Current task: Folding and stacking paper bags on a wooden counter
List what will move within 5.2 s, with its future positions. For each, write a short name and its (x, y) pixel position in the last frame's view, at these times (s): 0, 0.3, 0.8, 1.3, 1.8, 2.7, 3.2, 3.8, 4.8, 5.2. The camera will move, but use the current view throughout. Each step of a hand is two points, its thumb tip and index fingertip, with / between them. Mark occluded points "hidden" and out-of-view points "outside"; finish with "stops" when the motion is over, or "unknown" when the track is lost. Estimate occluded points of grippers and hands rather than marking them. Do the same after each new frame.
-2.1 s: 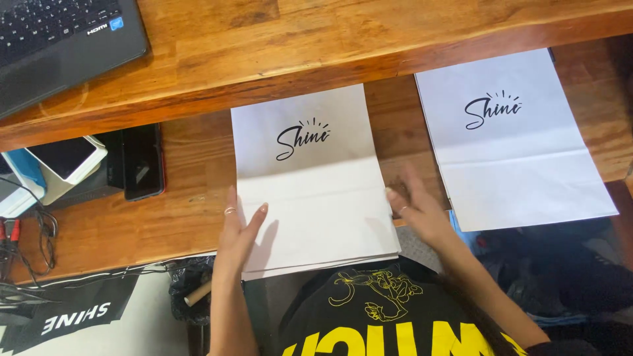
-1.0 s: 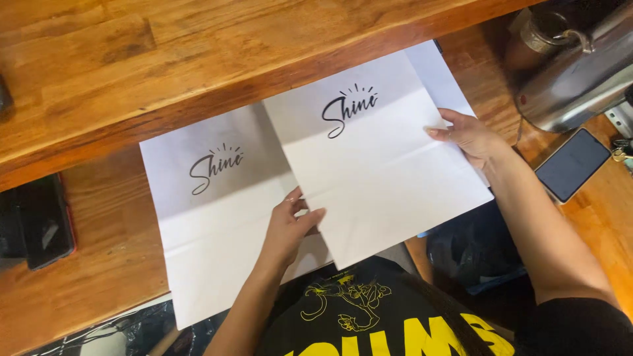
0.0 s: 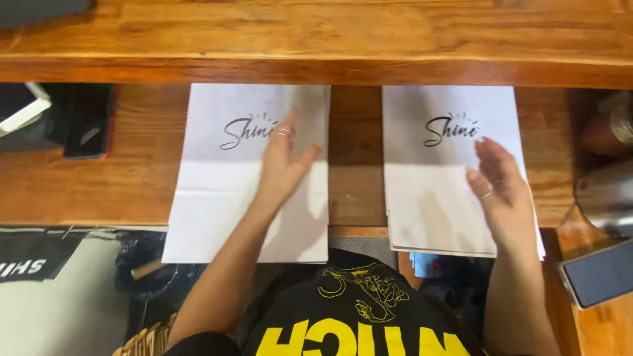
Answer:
white paper bag with Shine logo: (252, 173) (252, 173) (234, 173) (242, 167) (403, 170) (457, 168) (457, 168) (457, 168) hidden hidden
white paper bag with Shine logo: hidden hidden hidden hidden (264, 173) (264, 173) (261, 173) (357, 169) (427, 170) (427, 170)
left hand: (318, 145)/(292, 113) (179, 146)/(152, 138) (157, 148)/(148, 146) (169, 150)/(157, 132) (330, 171)/(318, 133) (283, 138)/(251, 110) (208, 176)/(186, 166) (286, 162)/(291, 139) (288, 133)/(273, 109) (196, 157)/(172, 150)
right hand: (468, 174)/(484, 142) (315, 180)/(339, 147) (305, 161)/(330, 135) (313, 163)/(321, 142) (474, 150)/(476, 132) (427, 173)/(445, 141) (322, 165)/(346, 145) (443, 151)/(448, 134) (460, 158)/(479, 132) (309, 173)/(338, 157)

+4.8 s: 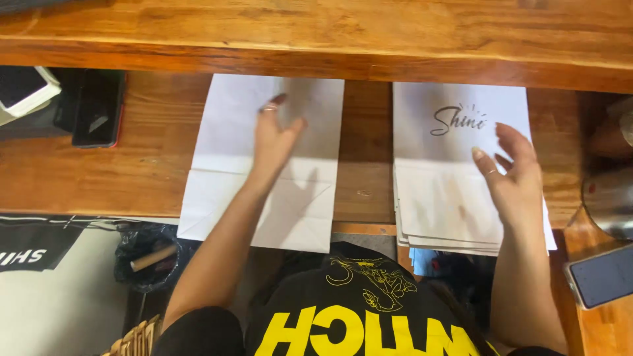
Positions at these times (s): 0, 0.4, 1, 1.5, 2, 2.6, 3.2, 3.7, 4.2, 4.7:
plain white paper bag with folded bottom: (267, 163) (257, 164) (359, 163) (463, 167) (448, 169) (305, 158) (284, 165) (290, 164) (289, 164) (301, 162)
left hand: (301, 124)/(286, 99) (205, 146)/(180, 139) (284, 142)/(282, 111) (406, 148)/(395, 126) (398, 138)/(373, 121) (249, 134)/(226, 115) (231, 189)/(213, 126) (249, 261)/(228, 194) (217, 258)/(201, 178) (209, 85)/(219, 76)
right hand: (477, 153)/(496, 128) (322, 165)/(350, 150) (442, 135)/(454, 112) (524, 145)/(535, 132) (493, 156)/(499, 149) (360, 133)/(371, 120) (354, 223)/(381, 153) (344, 267)/(356, 209) (388, 242)/(389, 177) (395, 91)/(380, 82)

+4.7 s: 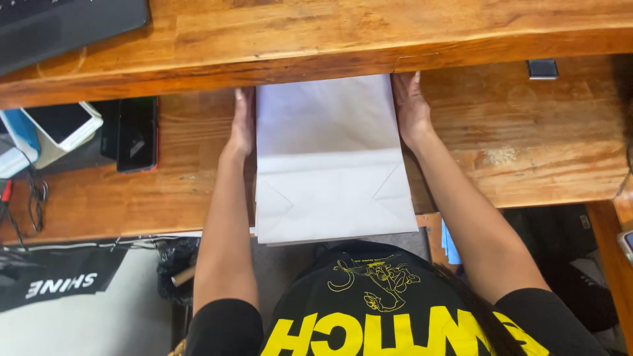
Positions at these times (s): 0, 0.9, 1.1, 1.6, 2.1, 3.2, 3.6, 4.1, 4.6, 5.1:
white paper bag with Shine logo: (329, 159) (329, 159) (329, 159) (329, 159) (329, 159) (324, 168) (487, 155) (498, 145) stops
plain white paper bag with folded bottom: (331, 158) (313, 161) (315, 167) (480, 156) (491, 146) (490, 144) hidden hidden hidden hidden
left hand: (235, 94)/(242, 85) (234, 144)/(231, 118) (253, 155)/(210, 121) (405, 150)/(394, 118) (450, 154)/(440, 116) (252, 148)/(233, 133) (415, 149)/(398, 120) (459, 155)/(421, 127) (303, 144)/(263, 120) (244, 171)/(234, 147)
right hand: (420, 74)/(402, 68) (372, 129)/(393, 110) (384, 139)/(406, 109) (539, 138)/(561, 108) (539, 139)/(551, 113) (386, 141)/(393, 122) (540, 122)/(559, 98) (558, 110)/(566, 99) (443, 157)/(466, 123) (376, 159)/(406, 130)

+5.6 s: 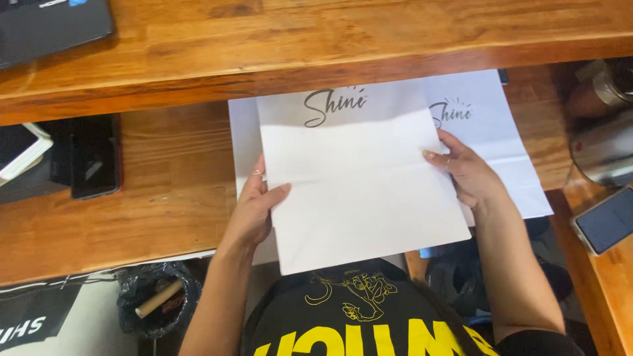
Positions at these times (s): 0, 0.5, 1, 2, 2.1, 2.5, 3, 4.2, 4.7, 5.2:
white paper bag with Shine logo: (247, 168) (247, 168) (247, 168) (306, 171) (306, 169) (359, 161) (474, 139) (464, 148) (464, 148) hidden
white paper bag with Shine logo: (358, 168) (469, 146) (467, 147) (467, 147) (467, 147) (467, 147) hidden hidden hidden hidden
white paper bag with Shine logo: hidden hidden hidden hidden hidden (307, 170) (307, 170) (307, 170) (336, 185) (465, 142)
left hand: (291, 186)/(273, 148) (415, 165)/(397, 141) (429, 145)/(393, 119) (245, 186)/(220, 167) (248, 185)/(234, 164) (292, 176)/(274, 139) (418, 159)/(406, 143) (254, 185)/(201, 175) (264, 174)/(255, 146) (398, 131)/(385, 105)
right hand: (422, 154)/(424, 127) (517, 143)/(526, 126) (528, 120)/(543, 113) (385, 150)/(392, 136) (387, 153)/(396, 137) (435, 144)/(435, 118) (529, 128)/(532, 109) (368, 166)/(395, 145) (394, 170)/(396, 151) (521, 116)/(524, 104)

